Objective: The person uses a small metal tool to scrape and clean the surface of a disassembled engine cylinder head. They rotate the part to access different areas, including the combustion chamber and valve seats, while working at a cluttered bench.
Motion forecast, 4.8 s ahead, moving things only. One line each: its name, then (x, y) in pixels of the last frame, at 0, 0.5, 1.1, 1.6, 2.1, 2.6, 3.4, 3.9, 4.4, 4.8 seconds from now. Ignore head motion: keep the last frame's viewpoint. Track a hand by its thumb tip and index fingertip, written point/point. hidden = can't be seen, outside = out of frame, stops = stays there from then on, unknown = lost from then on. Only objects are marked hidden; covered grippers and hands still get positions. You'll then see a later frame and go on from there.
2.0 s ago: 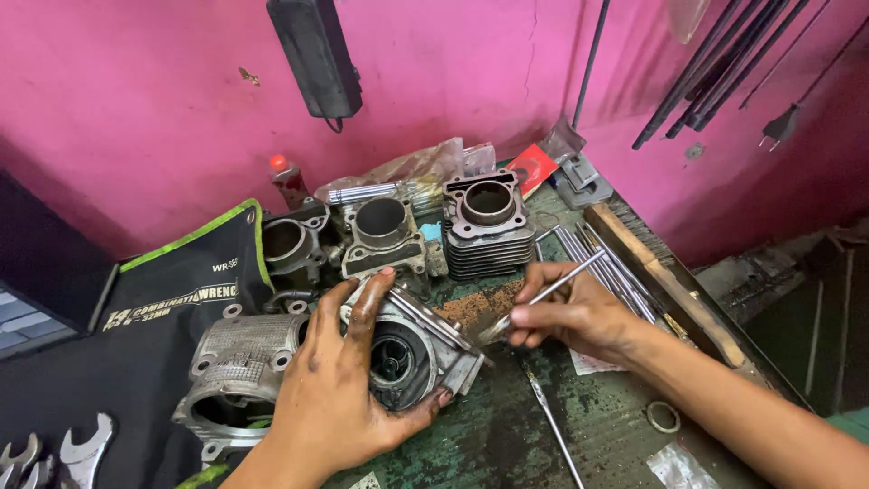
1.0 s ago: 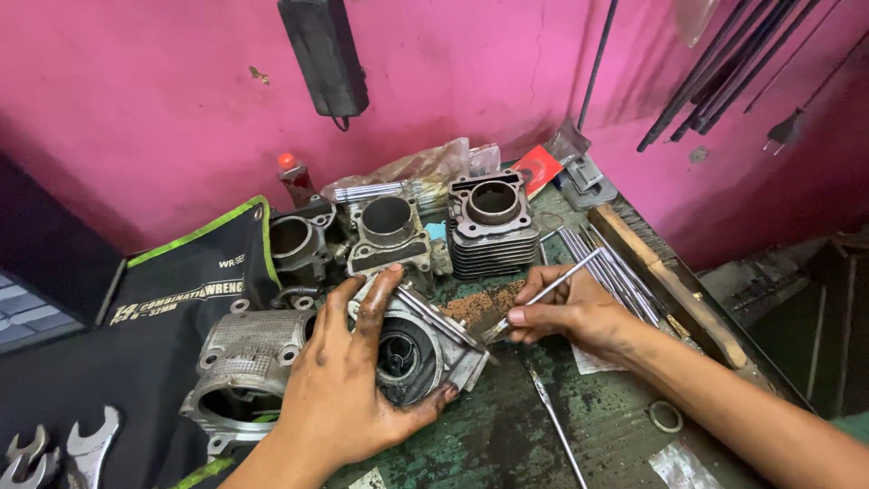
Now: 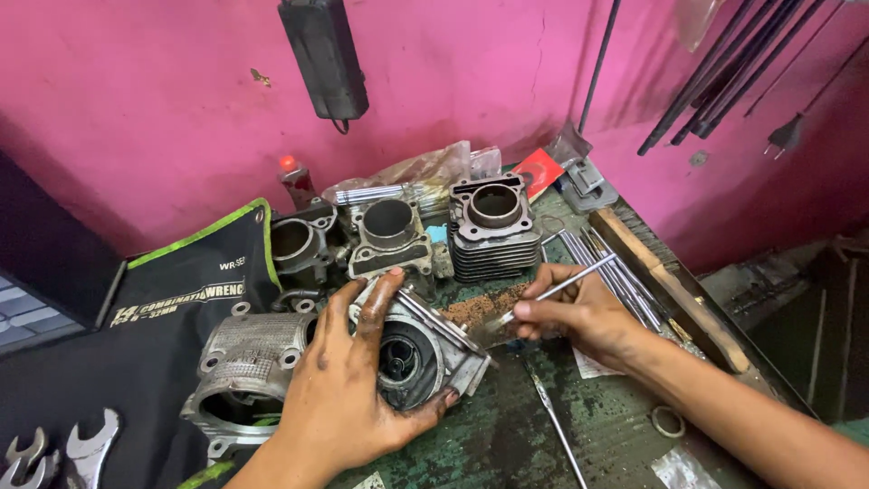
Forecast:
grey metal engine cylinder head: (413, 350) (413, 351) (413, 351) (412, 351) (411, 351) (411, 352) (424, 368) (429, 380) (436, 384) (432, 377)
small silver-handled brush: (549, 293) (537, 301) (539, 299) (536, 300) (538, 299) (544, 292) (538, 313) (550, 322) (548, 288) (550, 284)
left hand: (448, 400)/(397, 270) (449, 400)/(396, 270) (450, 400)/(394, 270) (449, 399)/(394, 270) (449, 399)/(394, 271) (448, 400)/(395, 271) (450, 455)/(424, 318) (459, 460)/(438, 343) outside/(440, 336) (447, 476)/(493, 350)
right hand: (517, 316)/(531, 302) (511, 325)/(520, 308) (509, 323)/(521, 307) (508, 327)/(518, 310) (512, 321)/(521, 308) (518, 312)/(529, 301) (507, 343)/(527, 334) (515, 355)/(544, 332) (508, 308)/(513, 303) (512, 296)/(514, 296)

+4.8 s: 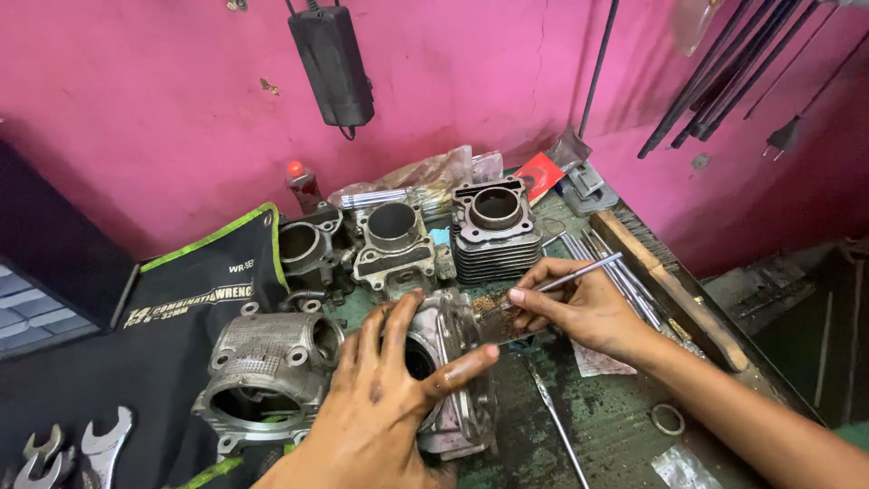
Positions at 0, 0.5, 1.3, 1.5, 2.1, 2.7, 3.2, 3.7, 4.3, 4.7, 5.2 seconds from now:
grey metal engine cylinder head: (434, 375) (430, 341) (428, 348) (427, 348) (432, 339) (422, 320) (412, 324) stops
small silver-handled brush: (550, 285) (573, 272) (577, 272) (579, 266) (573, 263) (548, 282) (540, 285) (540, 321) (536, 354) (524, 295) (534, 306)
left hand: (449, 472)/(493, 349) (441, 420)/(421, 297) (429, 338)/(344, 305) (427, 336)/(380, 289) (422, 325)/(420, 281) (406, 306)/(400, 268) (392, 308)/(386, 262) (388, 316)/(382, 269) (391, 319)/(383, 263) stops
right hand: (512, 298)/(515, 298) (523, 284)/(529, 285) (526, 280)/(531, 281) (530, 276)/(534, 277) (537, 265)/(528, 257) (520, 287)/(525, 284) (504, 291)/(524, 294) (496, 316)/(517, 322) (497, 345)/(494, 341) (503, 307)/(510, 294) (503, 314)/(523, 313)

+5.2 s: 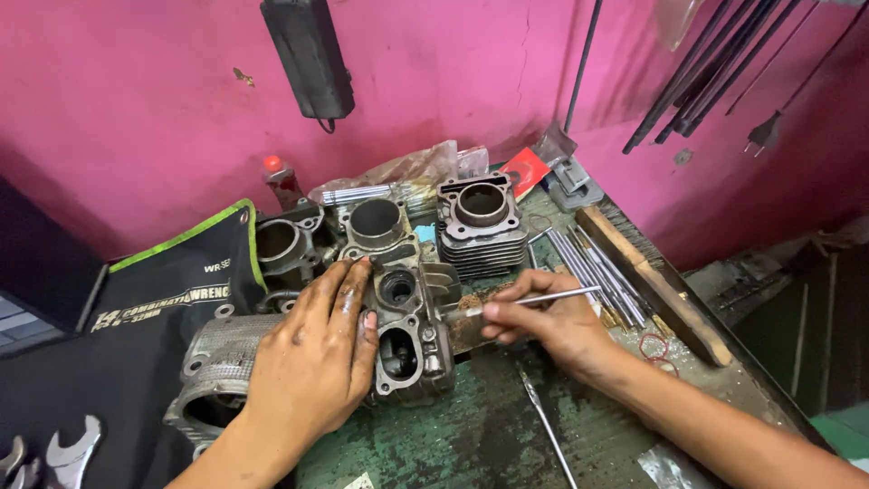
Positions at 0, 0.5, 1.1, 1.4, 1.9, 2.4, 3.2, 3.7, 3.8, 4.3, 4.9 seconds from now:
small silver-handled brush: (520, 303) (526, 314) (531, 326) (538, 321) (545, 321) (505, 386) (493, 402) (500, 400) (525, 364) (502, 386) (534, 286)
right hand: (488, 312)/(509, 310) (494, 335)/(501, 326) (490, 356)/(500, 344) (498, 349)/(510, 339) (498, 329)/(505, 311) (445, 357)/(452, 346) (432, 359)/(443, 351) (443, 367)/(443, 354) (466, 324)/(467, 315) (448, 348)/(451, 347) (469, 294)/(477, 284)

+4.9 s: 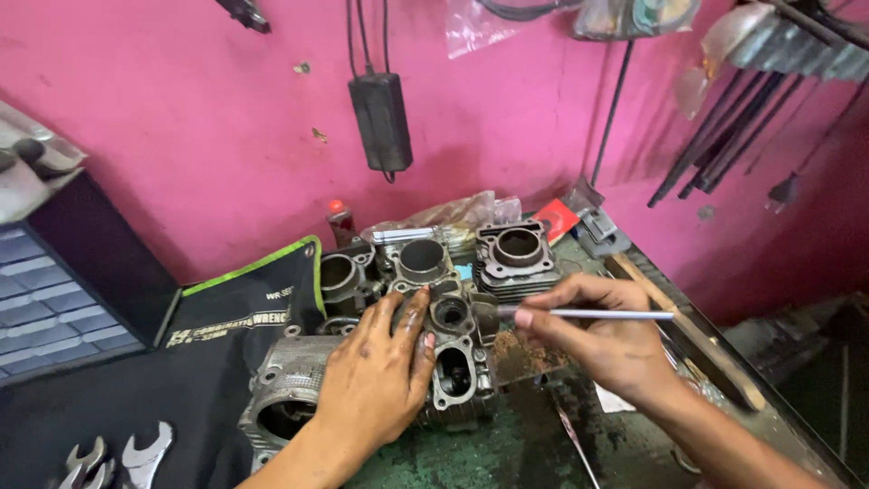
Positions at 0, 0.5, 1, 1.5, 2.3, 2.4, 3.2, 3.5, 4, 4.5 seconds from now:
small silver-handled brush: (577, 314) (586, 299) (571, 295) (556, 314) (572, 306) (578, 298) (559, 302) (570, 297) (538, 292) (534, 270)
left hand: (431, 340)/(425, 289) (432, 342)/(426, 290) (431, 342)/(426, 288) (430, 340)/(425, 288) (432, 340)/(427, 287) (432, 340)/(426, 289) (435, 345)/(441, 311) (441, 345)/(429, 308) (467, 376)/(425, 298) (479, 417)/(424, 299)
right hand: (519, 319)/(525, 311) (529, 301)/(539, 299) (518, 298)/(526, 294) (506, 319)/(518, 316) (516, 322)/(532, 321) (520, 310)/(534, 306) (512, 307)/(517, 299) (509, 310)/(513, 303) (489, 312)/(503, 312) (488, 289)/(487, 283)

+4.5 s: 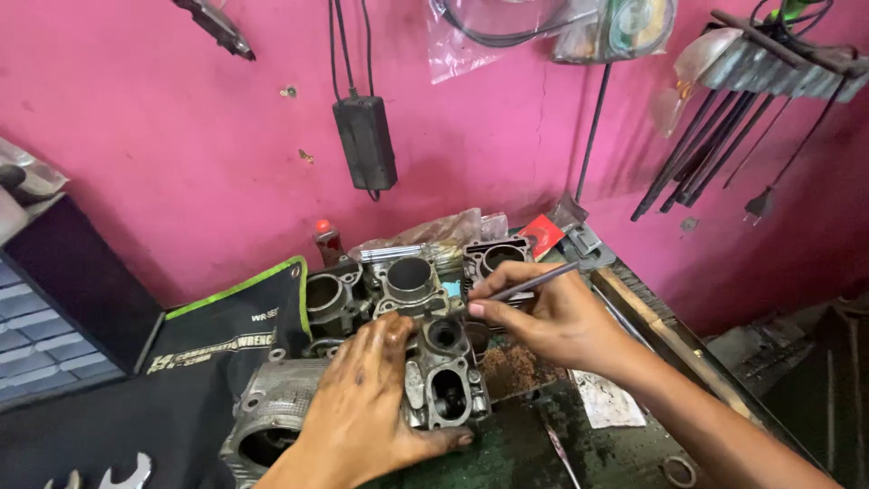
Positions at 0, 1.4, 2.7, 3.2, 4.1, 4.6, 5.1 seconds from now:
small silver-handled brush: (516, 291) (490, 338) (572, 375) (545, 384) (538, 328) (555, 339) (558, 342)
right hand: (471, 310)/(470, 305) (449, 361)/(445, 358) (507, 372)/(504, 353) (496, 386)/(487, 372) (498, 346)/(501, 340) (504, 343)/(531, 343) (508, 354)/(517, 352)

